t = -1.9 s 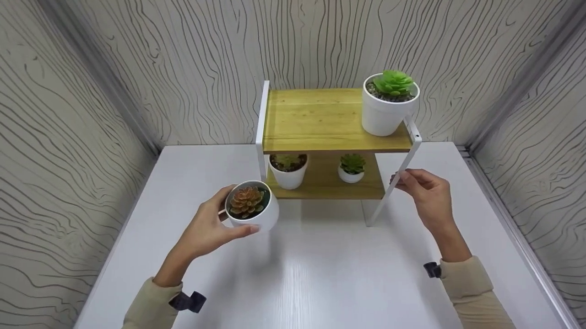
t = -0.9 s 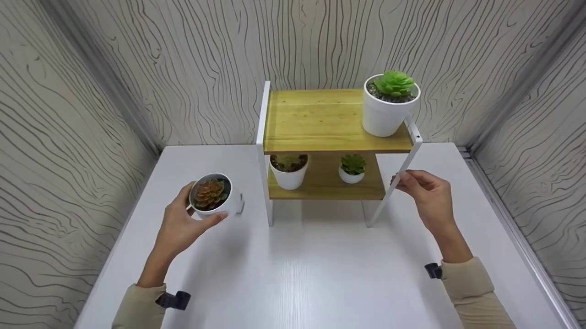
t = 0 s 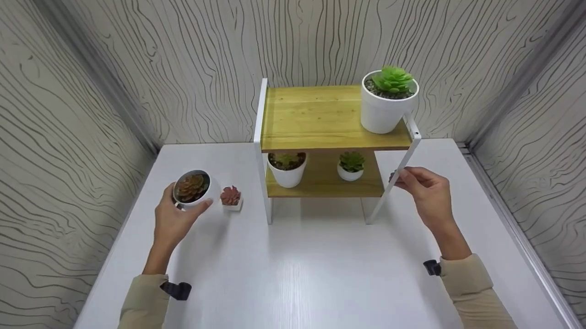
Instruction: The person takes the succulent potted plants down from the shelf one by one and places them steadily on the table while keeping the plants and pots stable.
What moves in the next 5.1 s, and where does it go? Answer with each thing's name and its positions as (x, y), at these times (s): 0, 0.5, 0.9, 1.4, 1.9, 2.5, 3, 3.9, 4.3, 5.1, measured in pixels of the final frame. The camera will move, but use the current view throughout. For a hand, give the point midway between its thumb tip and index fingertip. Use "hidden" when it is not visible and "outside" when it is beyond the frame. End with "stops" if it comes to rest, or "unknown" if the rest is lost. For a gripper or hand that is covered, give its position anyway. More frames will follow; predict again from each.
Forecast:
reddish-brown succulent in round white pot: (195, 190) (193, 186) (191, 187) (197, 189) (197, 195) (200, 199) (200, 201) stops
left hand: (203, 198) (199, 194) (195, 196) (201, 198) (201, 203) (204, 208) (203, 211) (204, 212) (204, 211) (199, 200)

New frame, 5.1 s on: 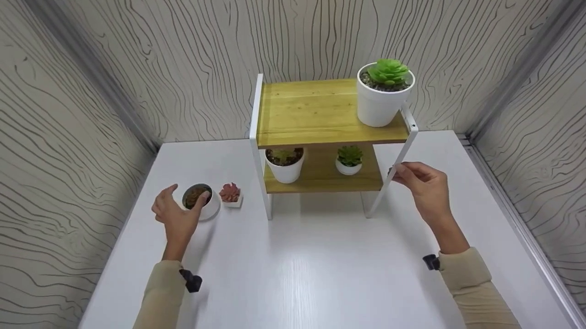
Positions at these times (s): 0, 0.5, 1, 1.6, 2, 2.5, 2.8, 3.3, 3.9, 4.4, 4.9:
left hand: (199, 197) (190, 202) (207, 200) (227, 193) (235, 188) (248, 182) (253, 175) (260, 174) (263, 171) stops
right hand: (401, 176) (401, 176) (402, 177) (404, 177) (414, 173) (424, 166) (430, 160) (438, 148) (432, 138) (424, 122) (406, 114)

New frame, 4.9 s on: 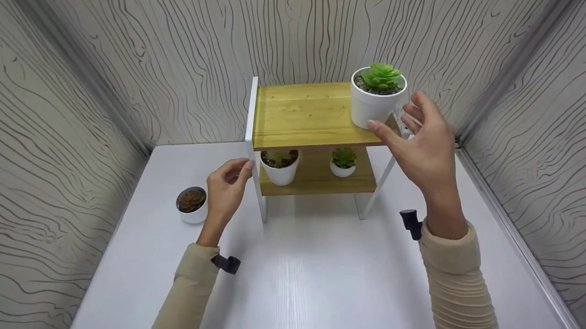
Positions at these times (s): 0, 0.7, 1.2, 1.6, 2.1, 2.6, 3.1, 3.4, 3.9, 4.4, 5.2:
bright green succulent in large white pot: (377, 96) (377, 96) (378, 96) (377, 95) (377, 95) (376, 95) (372, 96) (372, 96) (370, 100) (374, 110) (385, 131)
right hand: (399, 117) (388, 104) (386, 100) (385, 97) (383, 95) (383, 93) (378, 94) (377, 95) (374, 100) (381, 113) (392, 133)

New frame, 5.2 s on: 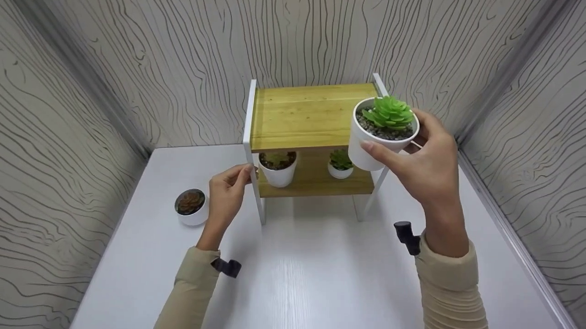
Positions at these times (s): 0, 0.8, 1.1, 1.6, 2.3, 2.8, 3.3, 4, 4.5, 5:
bright green succulent in large white pot: (382, 133) (385, 162) (378, 175) (377, 194) (391, 206) (407, 206) (417, 203) (418, 188) (412, 180) (408, 174)
right hand: (388, 135) (393, 167) (388, 181) (387, 202) (401, 216) (417, 214) (427, 208) (427, 194) (421, 186) (416, 179)

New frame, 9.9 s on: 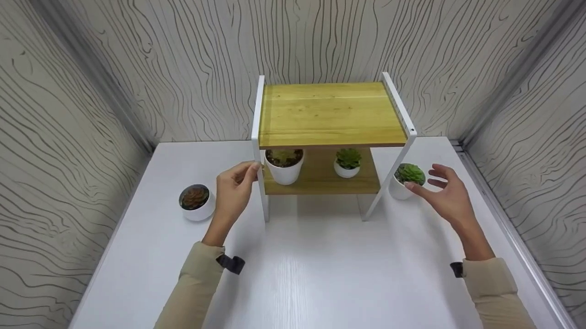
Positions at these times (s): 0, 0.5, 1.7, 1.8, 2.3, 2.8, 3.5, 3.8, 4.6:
right hand: (427, 182) (422, 188) (377, 207) (373, 208) (361, 203) (355, 189) (353, 176) stops

